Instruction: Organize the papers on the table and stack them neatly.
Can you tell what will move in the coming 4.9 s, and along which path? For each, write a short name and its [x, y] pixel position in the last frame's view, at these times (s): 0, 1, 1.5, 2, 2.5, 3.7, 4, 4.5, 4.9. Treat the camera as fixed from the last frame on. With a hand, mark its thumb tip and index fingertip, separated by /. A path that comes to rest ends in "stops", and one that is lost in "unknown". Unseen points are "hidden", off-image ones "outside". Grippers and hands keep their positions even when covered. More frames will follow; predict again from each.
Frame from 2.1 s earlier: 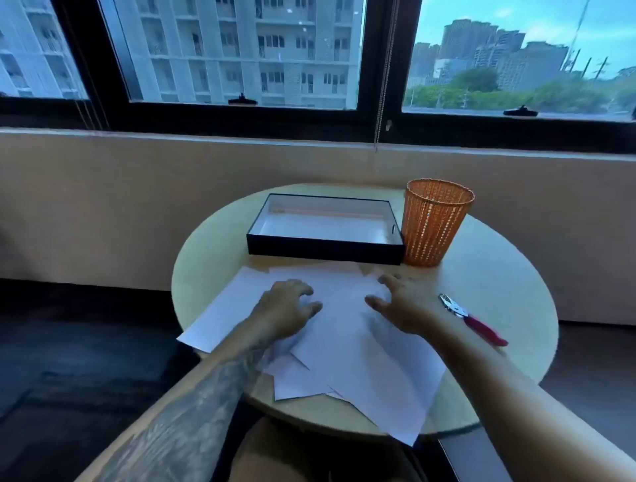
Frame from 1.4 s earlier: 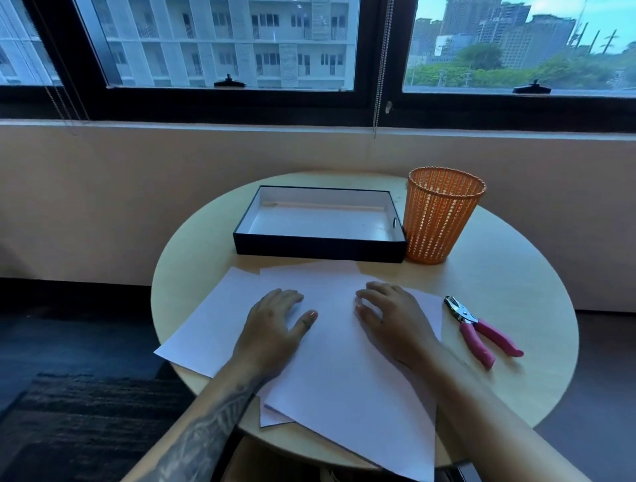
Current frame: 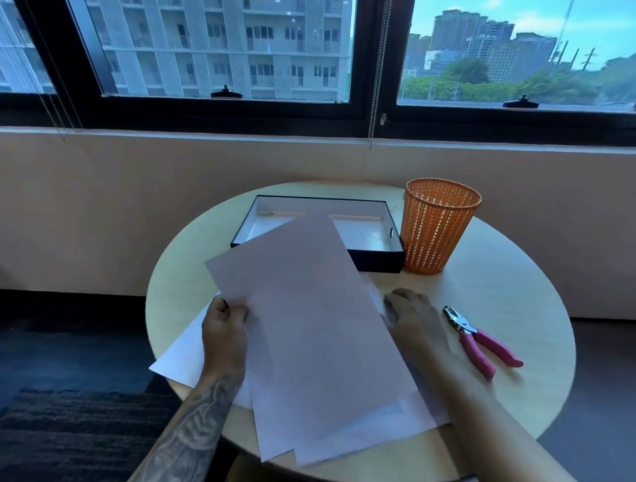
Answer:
white sheet marked Page 16: [187, 358] [187, 358] [187, 358] [187, 358] [187, 358] [187, 358] [187, 358] [355, 386] [349, 358]
blank white paper sheets: [308, 328] [314, 338] [310, 368] [262, 282] [246, 195] [270, 253] [231, 263] [184, 222] [313, 211]
blank white paper sheet: [397, 417] [406, 222] [391, 243] [335, 326] [337, 258] hidden hidden hidden hidden
left hand: [245, 308]/[249, 303] [253, 303]/[259, 294] [253, 302]/[261, 292] [264, 286]/[277, 279] [274, 242]/[279, 228] [230, 272]/[234, 263] [205, 286]/[208, 276] [169, 261]/[165, 268] [260, 259]/[276, 258]
right hand: [378, 312]/[386, 304] [474, 190]/[475, 193] [450, 217]/[445, 221] [382, 285]/[375, 279] [407, 238]/[404, 227] [385, 261]/[375, 258] [357, 330]/[369, 309] [407, 308]/[400, 305] [388, 247]/[389, 245]

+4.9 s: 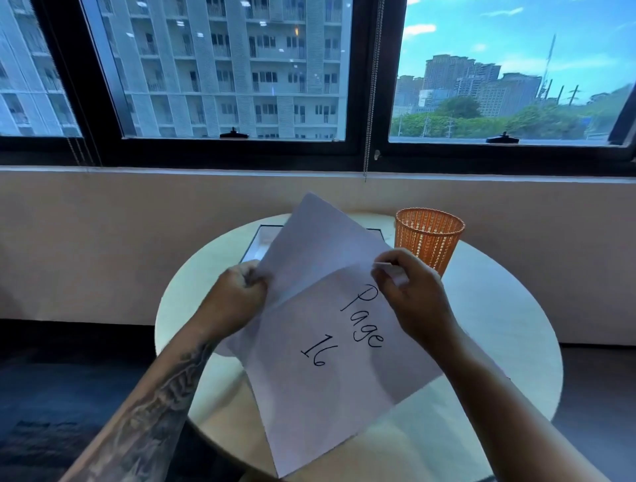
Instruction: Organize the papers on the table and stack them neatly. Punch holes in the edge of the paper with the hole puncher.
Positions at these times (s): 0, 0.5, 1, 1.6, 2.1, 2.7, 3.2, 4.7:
white sheet marked Page 16: [333, 353] [334, 322] [328, 255] [319, 255] [328, 292] [331, 298] [329, 301] [285, 270]
blank white paper sheets: [308, 238] [248, 362] [248, 212] hidden hidden hidden hidden hidden
left hand: [262, 281]/[277, 281] [288, 288]/[294, 292] [271, 275]/[276, 265] [285, 290]/[288, 281] [257, 279]/[263, 274] [267, 313]/[272, 302] [259, 328]/[270, 316] [301, 319]/[303, 316]
right hand: [376, 270]/[377, 268] [386, 254]/[406, 226] [391, 277]/[392, 272] [373, 319]/[375, 310] [407, 297]/[402, 284] [399, 313]/[399, 296] [396, 323]/[394, 313] [417, 323]/[412, 320]

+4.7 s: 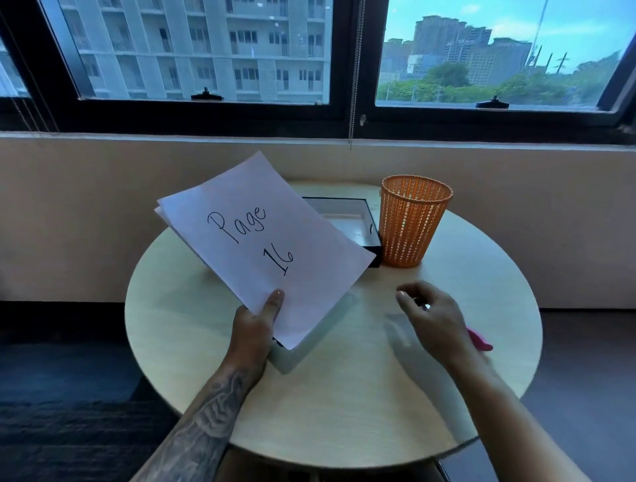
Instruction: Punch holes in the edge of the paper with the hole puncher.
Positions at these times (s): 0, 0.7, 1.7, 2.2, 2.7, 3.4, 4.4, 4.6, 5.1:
white sheet marked Page 16: [263, 241] [248, 242] [246, 244] [243, 244] [246, 243] [250, 245] [242, 241] [242, 242] [252, 239]
pink-handled hole puncher: [477, 340] [346, 324] [322, 372] [322, 373] [317, 374] [315, 377] [306, 381] [306, 381] [312, 380]
left hand: [281, 293]/[284, 289] [275, 283]/[279, 295] [276, 288]/[277, 308] [273, 285]/[275, 303] [274, 287]/[276, 304] [277, 288]/[278, 308] [274, 288]/[276, 311] [274, 288]/[277, 311] [279, 290]/[282, 313]
right hand: [401, 293]/[397, 290] [361, 309]/[347, 317] [333, 333]/[340, 366] [334, 332]/[341, 364] [330, 330]/[337, 363] [330, 330]/[337, 364] [319, 334]/[333, 368] stops

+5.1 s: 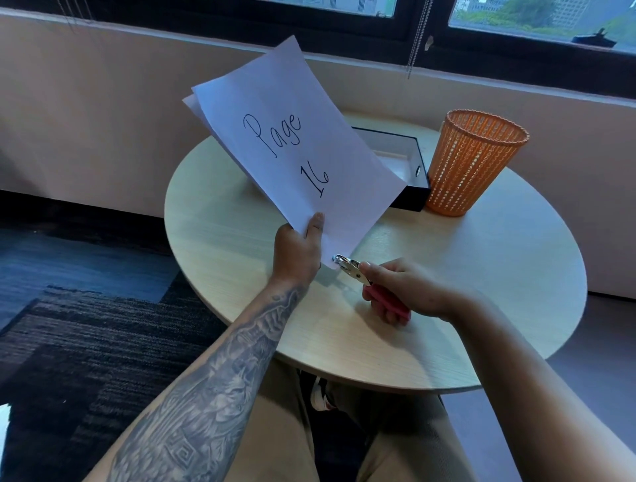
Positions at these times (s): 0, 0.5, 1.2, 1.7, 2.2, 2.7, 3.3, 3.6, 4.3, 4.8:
white sheet marked Page 16: [300, 154] [317, 161] [331, 163] [338, 165] [341, 163] [313, 154] [315, 153] [324, 145] [334, 107] [321, 111]
pink-handled hole puncher: [373, 287] [372, 285] [372, 286] [374, 287] [376, 286] [407, 248] [428, 249] [408, 245] [393, 226] [382, 234]
left hand: [320, 213]/[320, 236] [326, 217]/[328, 239] [328, 218]/[328, 237] [331, 221]/[329, 240] [328, 220]/[328, 242] [326, 217]/[330, 231] [329, 219]/[332, 225] [331, 214]/[334, 221] [350, 224]/[348, 234] [344, 225]/[331, 218]
right hand: [357, 263]/[368, 299] [352, 263]/[373, 300] [351, 263]/[372, 299] [350, 263]/[372, 298] [355, 263]/[374, 299] [393, 257]/[394, 263] [406, 234]/[406, 244] [377, 236]/[383, 244] [362, 211]/[371, 218] [360, 212]/[358, 223]

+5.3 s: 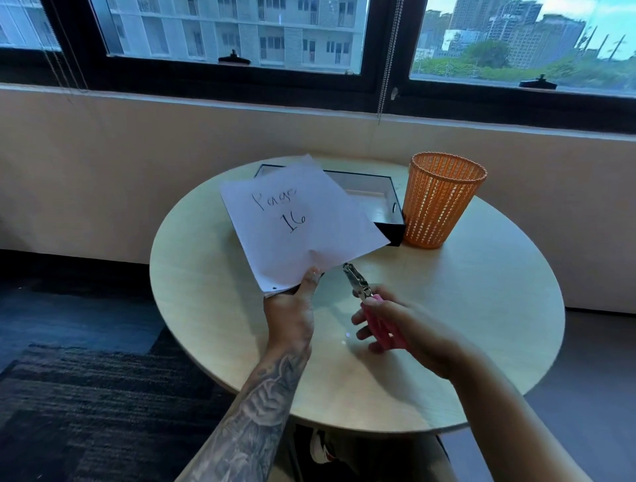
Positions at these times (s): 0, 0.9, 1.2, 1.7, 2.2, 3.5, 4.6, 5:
white sheet marked Page 16: [298, 221] [302, 236] [302, 236] [304, 239] [302, 243] [312, 245] [309, 244] [304, 245]
pink-handled hole puncher: [371, 305] [359, 307] [359, 306] [357, 309] [356, 315] [363, 323] [397, 317] [404, 318]
left hand: [316, 271]/[303, 269] [323, 271]/[318, 270] [322, 272]/[316, 268] [325, 274]/[320, 272] [324, 281]/[324, 284] [332, 286]/[330, 292] [334, 283]/[330, 296] [325, 288]/[322, 298]
right hand: [363, 302]/[354, 300] [363, 293]/[344, 313] [362, 294]/[344, 312] [356, 286]/[341, 323] [355, 288]/[343, 327] [355, 292]/[358, 334] [390, 302]/[393, 324] [391, 321]/[408, 314]

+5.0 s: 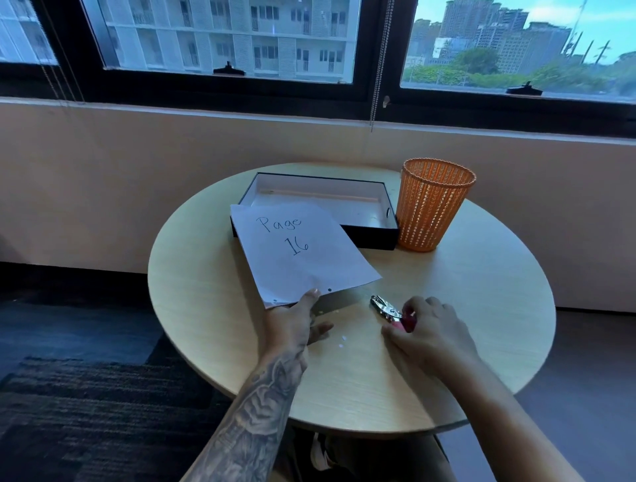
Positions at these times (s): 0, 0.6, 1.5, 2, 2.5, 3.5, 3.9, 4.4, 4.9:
white sheet marked Page 16: [300, 250] [298, 251] [278, 252] [270, 251] [272, 253] [270, 251] [269, 251] [267, 255] [264, 253]
pink-handled hole puncher: [399, 320] [398, 330] [404, 321] [385, 318] [371, 323] [368, 323] [365, 321] [363, 323] [362, 327]
left hand: [321, 292]/[319, 302] [307, 288]/[308, 303] [328, 279]/[339, 294] [325, 275]/[334, 292] [331, 276]/[340, 292] [330, 277]/[338, 294] [330, 277]/[338, 292] [328, 282]/[336, 299] [327, 286]/[334, 305]
right hand: [387, 323]/[403, 316] [361, 282]/[363, 286] [381, 318]/[404, 312] [389, 310]/[370, 331] [369, 307]/[360, 332] [360, 300]/[351, 335] [359, 294]/[349, 334] [358, 294]/[352, 335] [354, 296]/[355, 336]

